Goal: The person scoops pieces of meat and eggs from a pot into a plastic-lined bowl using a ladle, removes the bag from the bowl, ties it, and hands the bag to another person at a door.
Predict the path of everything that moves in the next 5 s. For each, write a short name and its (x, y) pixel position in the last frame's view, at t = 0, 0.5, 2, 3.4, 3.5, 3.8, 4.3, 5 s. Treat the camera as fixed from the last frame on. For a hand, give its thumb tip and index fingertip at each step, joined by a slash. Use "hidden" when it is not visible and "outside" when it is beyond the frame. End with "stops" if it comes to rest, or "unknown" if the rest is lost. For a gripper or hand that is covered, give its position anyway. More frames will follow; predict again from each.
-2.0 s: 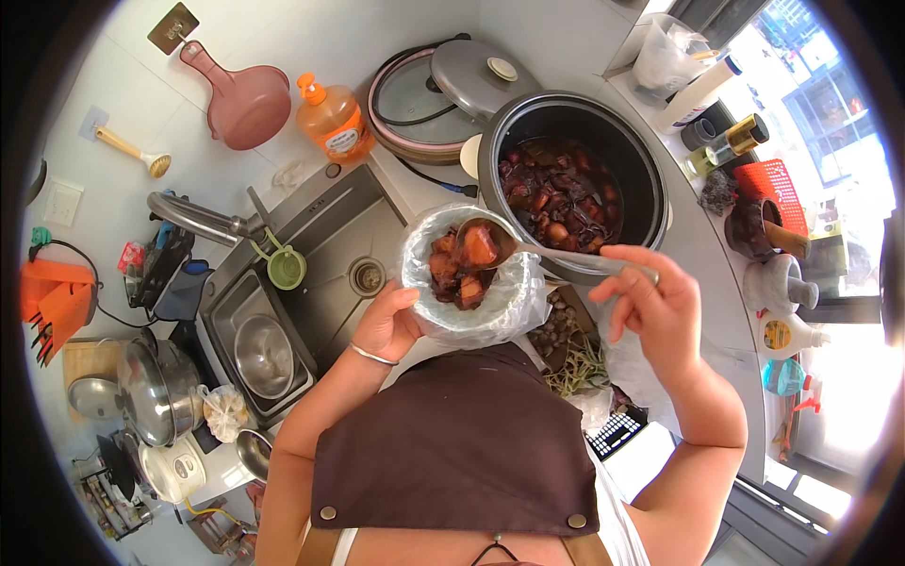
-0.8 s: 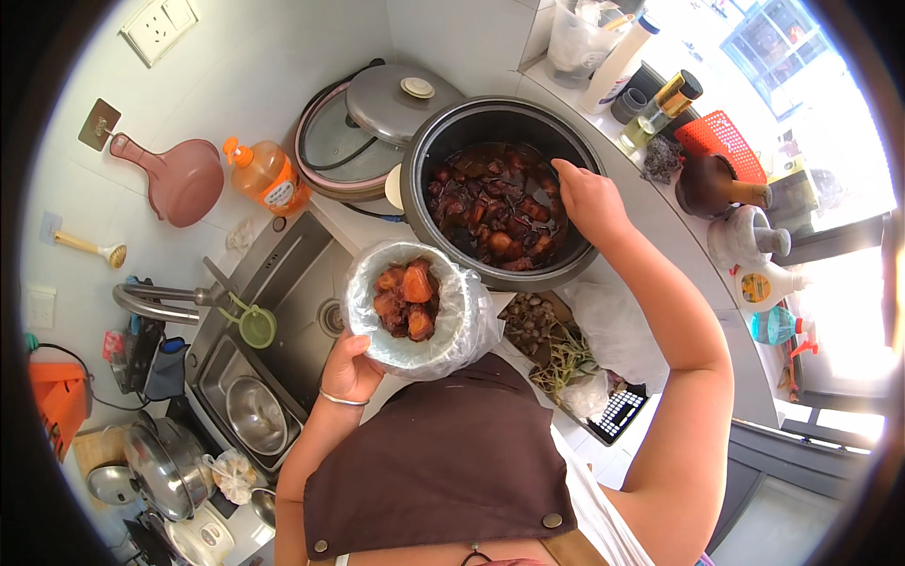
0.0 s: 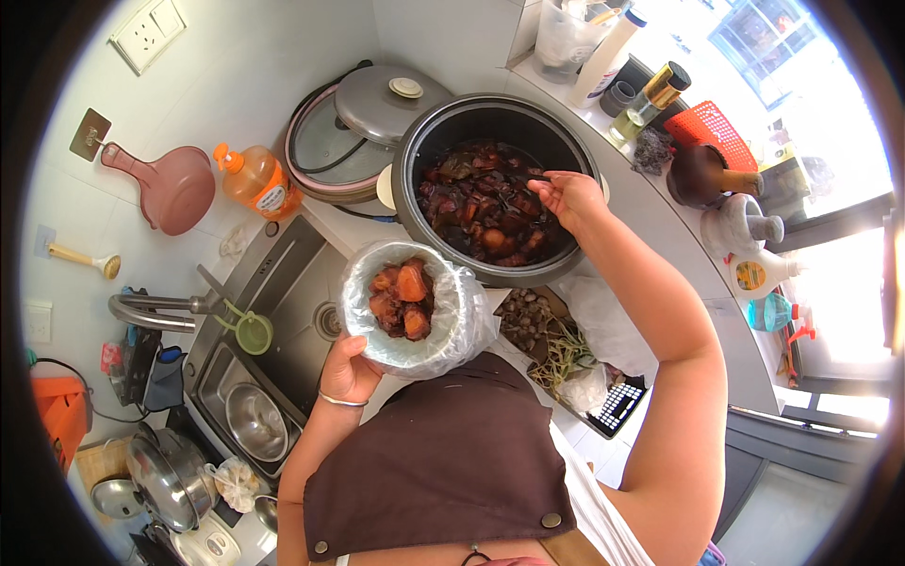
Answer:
plastic-lined bowl of meat: (413, 308) (412, 309) (411, 305) (408, 302) (409, 303) (410, 303) (405, 329) (401, 329)
long metal ladle: (520, 175) (531, 172) (551, 164) (468, 291) (476, 279) (563, 183) (571, 202) (511, 236)
left hand: (360, 338)/(377, 301) (361, 340)/(379, 302) (359, 336)/(377, 300) (357, 335)/(372, 296) (357, 335)/(373, 296) (358, 339)/(374, 298) (355, 360)/(372, 320) (353, 360)/(368, 322)
right hand: (555, 174)/(546, 172) (567, 180)/(558, 173) (624, 184)/(602, 174) (579, 347)/(560, 327) (594, 328)/(574, 301) (645, 202)/(623, 188) (623, 206)/(610, 197) (561, 265)/(544, 243)

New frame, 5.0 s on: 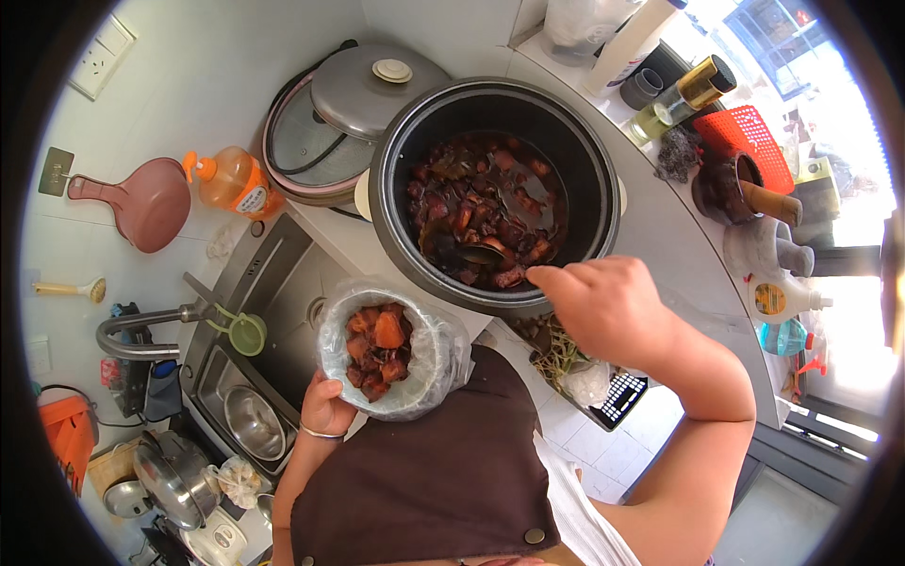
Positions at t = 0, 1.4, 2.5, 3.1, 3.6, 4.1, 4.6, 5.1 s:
long metal ladle: (506, 263) (539, 200) (520, 237) (527, 241) (528, 251) (540, 239) (432, 351) (484, 303)
right hand: (564, 299)/(545, 274) (616, 247)/(594, 220) (553, 237)/(545, 232) (557, 227)/(548, 232) (584, 239)/(570, 241) (647, 244)/(623, 238) (547, 398)/(517, 380) (615, 336)/(591, 314)

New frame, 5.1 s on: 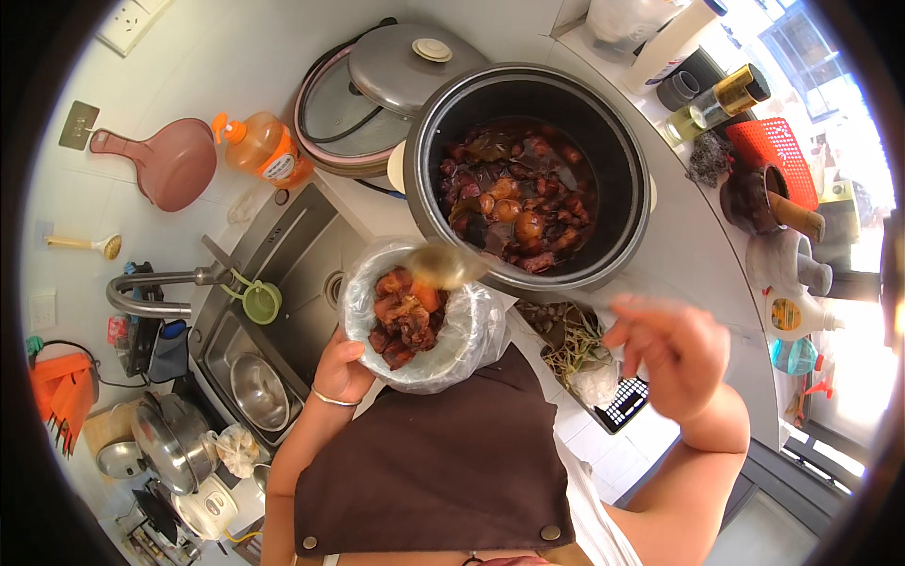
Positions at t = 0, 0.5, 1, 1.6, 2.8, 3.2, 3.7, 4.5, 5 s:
long metal ladle: (516, 280) (567, 191) (550, 176) (568, 128) (574, 133) (578, 148) (581, 151) (566, 155) (578, 161)
right hand: (642, 326)/(622, 301) (635, 240)/(616, 214) (600, 232)/(585, 198) (613, 179)/(602, 148) (609, 171)/(600, 147) (599, 151)/(593, 142) (629, 151)/(617, 149) (612, 162)/(601, 156) (622, 158)/(617, 149)

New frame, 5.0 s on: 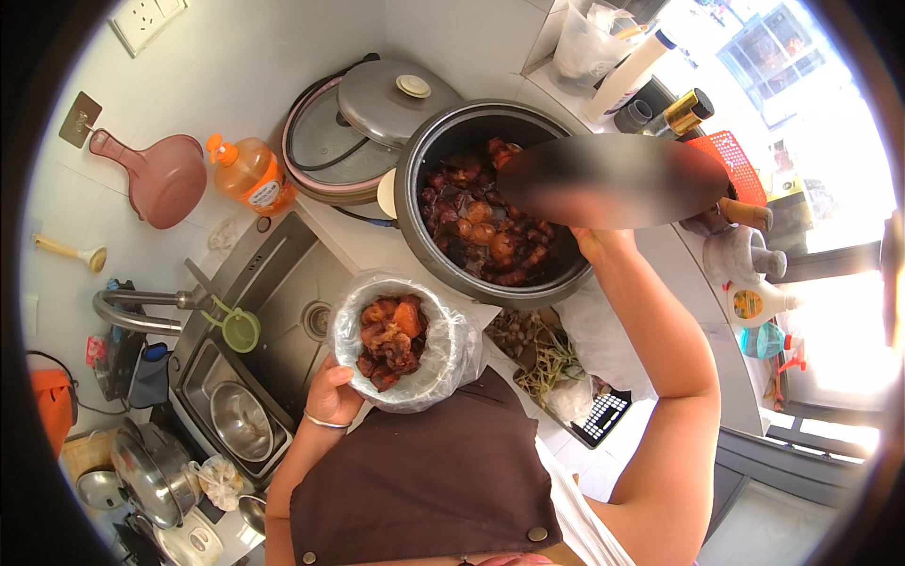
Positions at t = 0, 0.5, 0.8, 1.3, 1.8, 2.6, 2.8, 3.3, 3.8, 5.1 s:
plastic-lined bowl of meat: (403, 341) (401, 324) (402, 318) (404, 315) (386, 311) (385, 334) (378, 340) hidden hidden (382, 335)
long metal ladle: (544, 186) (557, 191) (552, 205) (479, 292) (450, 321) (570, 214) (552, 256) (519, 257) (494, 246) (469, 192)
left hand: (346, 370)/(365, 333) (347, 353)/(366, 311) (348, 347)/(369, 309) (351, 346)/(363, 308) (336, 344)/(348, 304) (329, 366)/(348, 326) (326, 369)/(345, 331) unknown
right hand: (584, 180)/(579, 173) (616, 213)/(599, 203) (640, 234)/(616, 221) (589, 300)/(554, 285) (574, 386)/(530, 371) (639, 238)/(618, 221) (625, 275)/(598, 255) (565, 288)/(551, 261) (550, 281)/(533, 249) (497, 229)/(485, 208)

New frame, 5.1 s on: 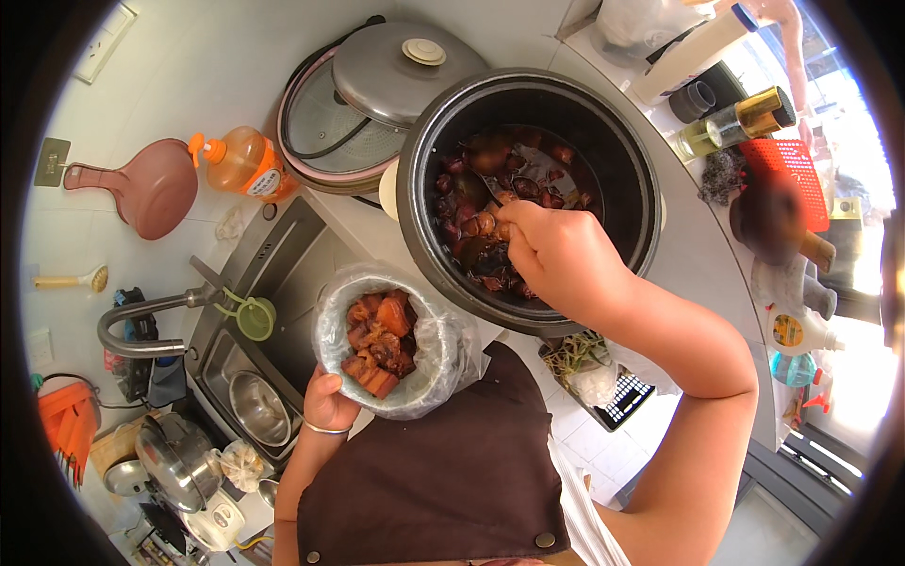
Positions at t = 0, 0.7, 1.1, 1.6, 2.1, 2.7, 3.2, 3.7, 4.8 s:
long metal ladle: (492, 190) (480, 197) (527, 210) (544, 194) (548, 277) (565, 223) (618, 287) (601, 299) (615, 220)
right hand: (525, 237)/(511, 209) (507, 241)/(499, 231) (592, 215)/(573, 207) (615, 260)/(588, 229) (639, 323)/(607, 294) (659, 283)/(627, 250) (664, 331)/(639, 305) (650, 354)/(632, 316) (683, 284)/(666, 249)

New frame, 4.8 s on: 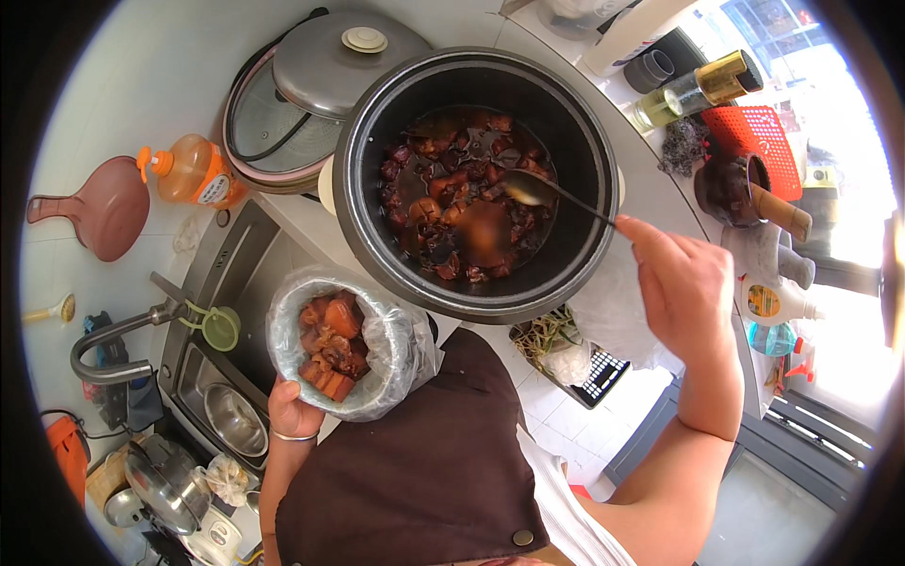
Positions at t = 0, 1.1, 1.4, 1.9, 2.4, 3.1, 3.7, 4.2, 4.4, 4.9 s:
long metal ladle: (566, 197) (553, 230) (519, 268) (565, 200) (498, 202) (502, 275) (485, 265) (478, 225) (460, 214) (446, 218)
right hand: (646, 260)/(623, 225) (637, 278)/(614, 249) (590, 309)/(575, 284) (643, 251)/(622, 224) (574, 254)/(542, 220) (564, 323)/(538, 289) (552, 316)/(519, 276) (571, 287)/(538, 245) (540, 277)/(510, 233) (515, 270)/(494, 241)

